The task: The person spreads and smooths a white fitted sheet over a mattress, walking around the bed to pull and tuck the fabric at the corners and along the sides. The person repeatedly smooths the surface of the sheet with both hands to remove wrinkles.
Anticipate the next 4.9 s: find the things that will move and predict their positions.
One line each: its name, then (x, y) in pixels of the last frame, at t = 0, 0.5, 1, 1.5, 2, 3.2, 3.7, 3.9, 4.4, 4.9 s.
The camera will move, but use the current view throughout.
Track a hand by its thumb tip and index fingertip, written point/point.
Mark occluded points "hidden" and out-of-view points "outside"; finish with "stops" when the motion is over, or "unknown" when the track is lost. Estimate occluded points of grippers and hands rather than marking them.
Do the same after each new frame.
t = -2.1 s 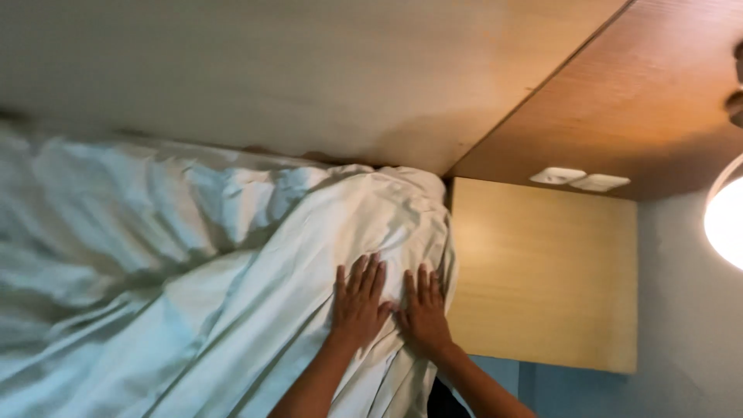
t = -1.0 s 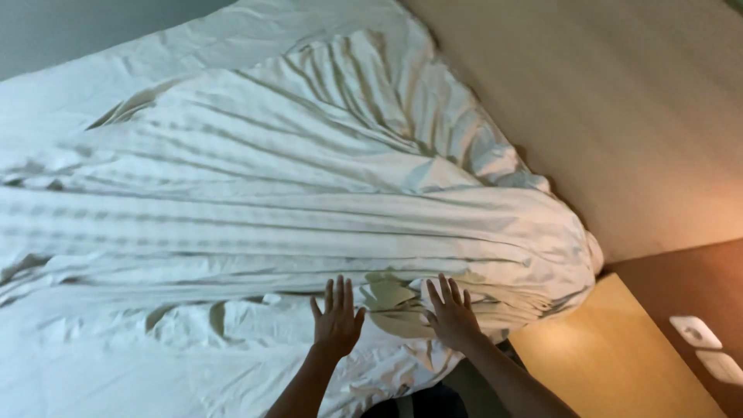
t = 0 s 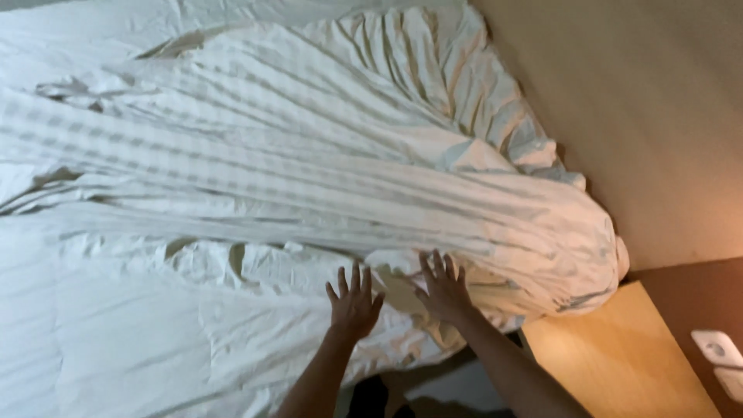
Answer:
white fitted sheet: (296, 168) (296, 168) (346, 225) (347, 238) (347, 231) (345, 228) (347, 239) stops
left hand: (382, 297)/(365, 271) (381, 306)/(364, 277) (375, 287)/(366, 270) (379, 289)/(367, 267) (369, 284)/(365, 272) (381, 285)/(378, 268) (365, 301)/(356, 288) (364, 307)/(355, 296) (360, 314)/(356, 282) (370, 316)/(371, 282)
right hand: (414, 290)/(422, 255) (410, 302)/(416, 270) (405, 280)/(414, 255) (397, 287)/(408, 258) (394, 288)/(408, 257) (399, 286)/(399, 265) (398, 300)/(412, 275) (404, 295)/(416, 270) (420, 302)/(426, 279) (405, 298)/(413, 266)

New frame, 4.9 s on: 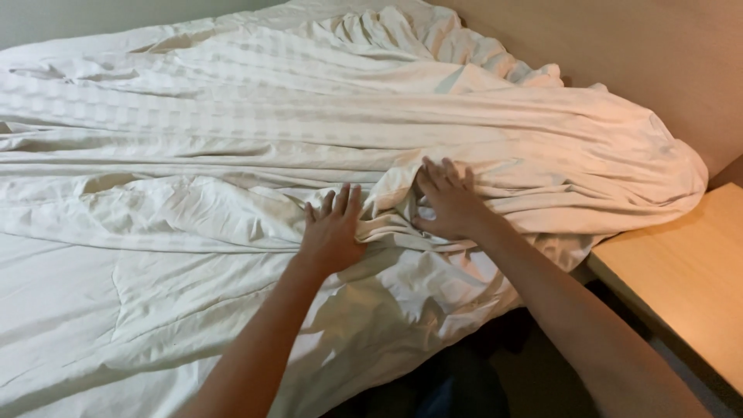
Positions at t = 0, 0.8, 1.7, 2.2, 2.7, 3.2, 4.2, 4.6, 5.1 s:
white fitted sheet: (323, 125) (320, 131) (326, 140) (340, 141) (343, 140) (342, 144) (346, 142) stops
left hand: (366, 246)/(359, 189) (351, 297)/(350, 254) (448, 275)/(423, 220) (448, 305)/(434, 266) (490, 366)/(463, 309) (488, 289)/(451, 242) (468, 292)/(450, 250) (417, 256)/(406, 233) (400, 271)/(396, 256)
right hand: (416, 222)/(420, 173) (450, 263)/(443, 245) (459, 275)/(441, 213) (481, 299)/(466, 254) (503, 350)/(490, 297) (504, 286)/(494, 227) (495, 282)/(491, 239) (452, 257)/(450, 232) (461, 272)/(455, 259)

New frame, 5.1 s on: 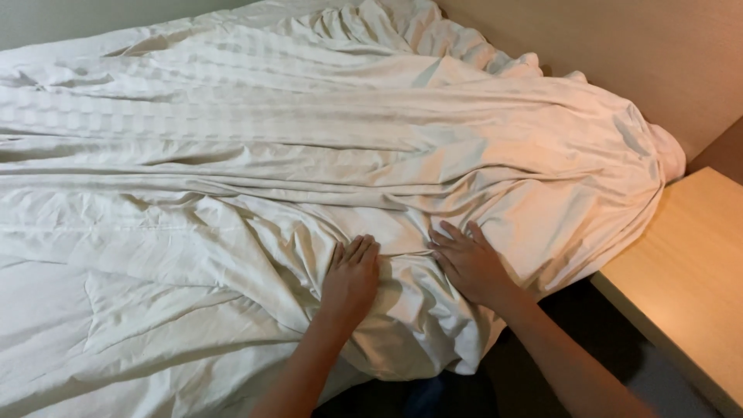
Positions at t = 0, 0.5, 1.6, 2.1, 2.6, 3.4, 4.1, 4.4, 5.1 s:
white fitted sheet: (313, 128) (300, 133) (291, 142) (276, 148) (287, 151) (279, 150) (294, 150) stops
left hand: (376, 259)/(373, 245) (328, 250)/(305, 213) (299, 270)/(301, 241) (278, 315)/(282, 281) (253, 286)/(258, 233) (260, 297)/(258, 243) (262, 226)/(236, 183) (162, 175)/(136, 126) outside
right hand: (437, 259)/(432, 246) (378, 258)/(386, 219) (342, 265)/(341, 239) (328, 317)/(325, 284) (312, 295)/(327, 233) (316, 288)/(325, 244) (302, 211)/(326, 167) (261, 113)/(300, 77) outside

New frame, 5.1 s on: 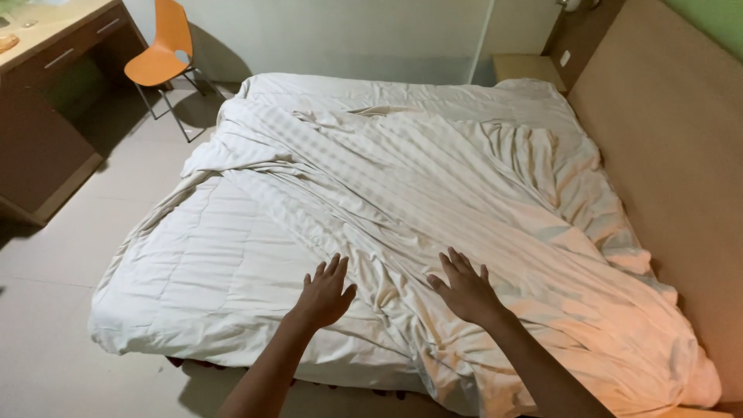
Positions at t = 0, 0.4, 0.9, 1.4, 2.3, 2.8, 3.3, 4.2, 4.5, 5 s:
left hand: (354, 286)/(344, 256) (281, 275)/(274, 248) (250, 257)/(245, 231) (244, 217)/(241, 197) (223, 206)/(237, 187) (205, 226)/(221, 204) (224, 259)/(237, 236) (199, 255)/(213, 237) (178, 254)/(193, 241) (207, 246)/(218, 232)
right hand: (430, 278)/(444, 253) (374, 267)/(391, 246) (329, 246)/(347, 228) (316, 218)/(336, 201) (264, 230)/(294, 221) (252, 248)/(283, 236) (254, 299)/(281, 286) (244, 290)/(268, 283) (226, 286)/(254, 281) (264, 269)/(288, 260)

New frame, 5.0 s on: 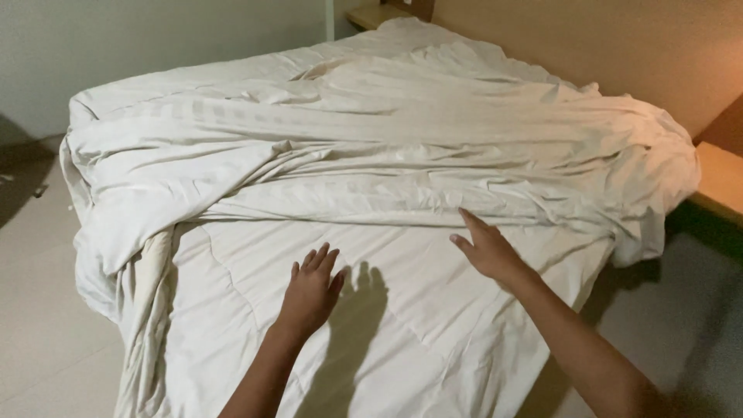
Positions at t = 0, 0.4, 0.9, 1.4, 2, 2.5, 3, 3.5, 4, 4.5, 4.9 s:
white fitted sheet: (389, 137) (389, 137) (402, 148) (400, 141) (390, 144) (397, 150) (399, 145) (393, 150) (402, 146) stops
left hand: (342, 277)/(334, 253) (388, 226)/(382, 197) (387, 220)/(381, 208) (390, 232)/(389, 221) (398, 210)/(385, 173) (397, 213)/(393, 200) (399, 234)/(393, 215) (403, 226)/(398, 207) (401, 244)/(400, 219) (396, 250)/(396, 213) (379, 247)/(376, 229)
right hand: (453, 237)/(462, 211) (434, 214)/(435, 182) (428, 219)/(427, 209) (433, 228)/(431, 225) (417, 208)/(415, 175) (418, 215)/(417, 204) (419, 232)/(418, 211) (420, 221)/(414, 205) (426, 233)/(422, 220) (447, 241)/(439, 211) (457, 245)/(449, 227)

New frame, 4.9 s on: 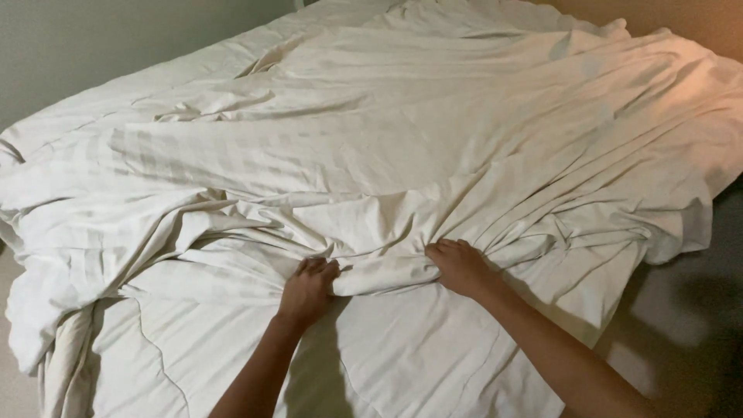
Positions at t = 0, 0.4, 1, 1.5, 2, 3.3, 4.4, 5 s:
left hand: (343, 294)/(338, 271) (335, 300)/(335, 292) (338, 333)/(336, 318) (353, 294)/(352, 267) (351, 294)/(356, 277) (363, 308)/(357, 289) (340, 297)/(340, 266) (332, 349)/(337, 317)
right hand: (442, 276)/(431, 253) (450, 282)/(438, 263) (434, 314)/(431, 305) (417, 301)/(400, 256) (423, 283)/(409, 267) (416, 294)/(403, 275) (409, 290)/(401, 247) (443, 325)/(420, 303)

